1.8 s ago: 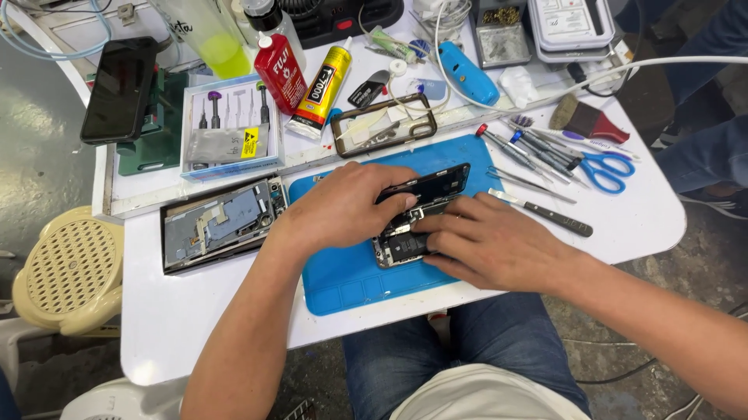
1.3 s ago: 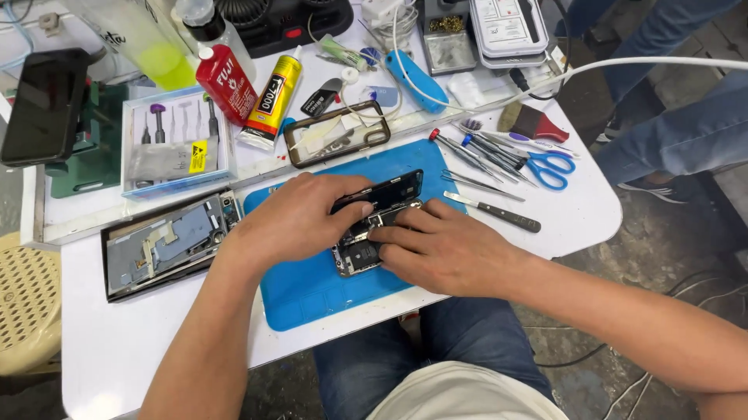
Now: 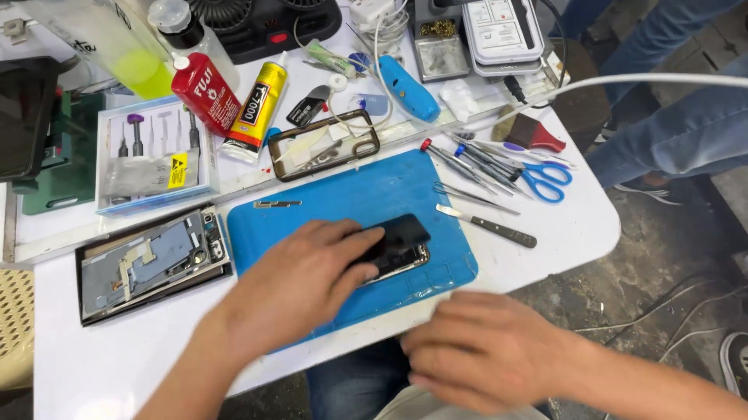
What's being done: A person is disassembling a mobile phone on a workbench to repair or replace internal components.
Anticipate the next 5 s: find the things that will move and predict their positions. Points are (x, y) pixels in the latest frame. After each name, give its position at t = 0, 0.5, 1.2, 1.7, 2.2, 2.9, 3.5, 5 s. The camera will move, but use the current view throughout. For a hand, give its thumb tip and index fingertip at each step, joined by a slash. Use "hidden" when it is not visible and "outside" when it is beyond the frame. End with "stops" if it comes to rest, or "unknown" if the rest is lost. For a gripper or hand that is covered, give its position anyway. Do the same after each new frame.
small metal bracket strip: (278, 204) (278, 204) (278, 204) (262, 211) (264, 209) (269, 214) (396, 197) (379, 226)
left hand: (375, 272)/(381, 231) (374, 291)/(371, 243) (380, 286)/(368, 240) (374, 284)/(364, 246) (374, 285)/(362, 245) (375, 285)/(362, 246) (373, 284)/(364, 237) (345, 234)/(358, 229)
right hand: (409, 378)/(419, 359) (482, 354)/(458, 340) (477, 211)/(472, 199) (293, 215)/(315, 203) (292, 206)/(310, 202) (299, 210)/(308, 209) (426, 219)/(417, 198) (404, 227)/(386, 219)

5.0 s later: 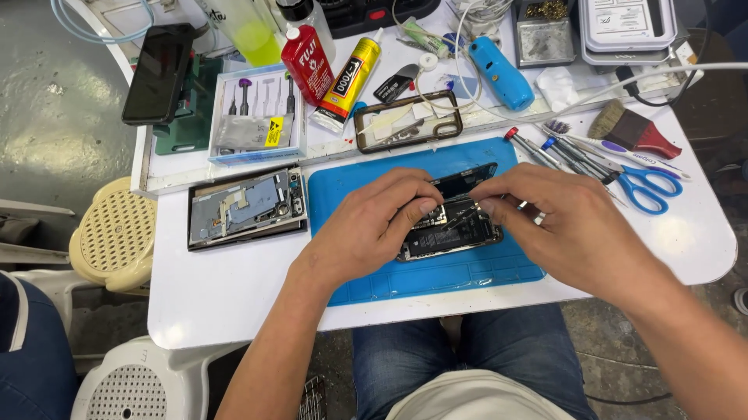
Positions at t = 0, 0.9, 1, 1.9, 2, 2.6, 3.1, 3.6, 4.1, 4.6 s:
small metal bracket strip: (463, 201) (433, 215) (432, 213) (433, 214) (432, 214) hidden hidden hidden hidden hidden
red-capped precision screwdriver: (538, 153) (538, 153) (538, 153) (538, 153) (538, 153) (538, 153) (538, 153) (538, 153) (505, 170) (281, 141)
left hand: (426, 203)/(438, 202) (398, 218)/(439, 168) (406, 222)/(438, 168) (416, 222)/(439, 175) (412, 225)/(438, 176) (411, 224)/(438, 176) (405, 230)/(438, 176) (405, 230)/(438, 185) (405, 224)/(426, 191) (395, 234)/(413, 188)
right hand: (486, 207)/(468, 197) (459, 228)/(443, 214) (471, 233)/(445, 217) (450, 231)/(440, 225) (451, 231)/(443, 226) (437, 255)/(436, 226) (435, 255)/(437, 228) (556, 169)/(570, 159) (547, 177)/(562, 163) (319, 157)/(281, 93)

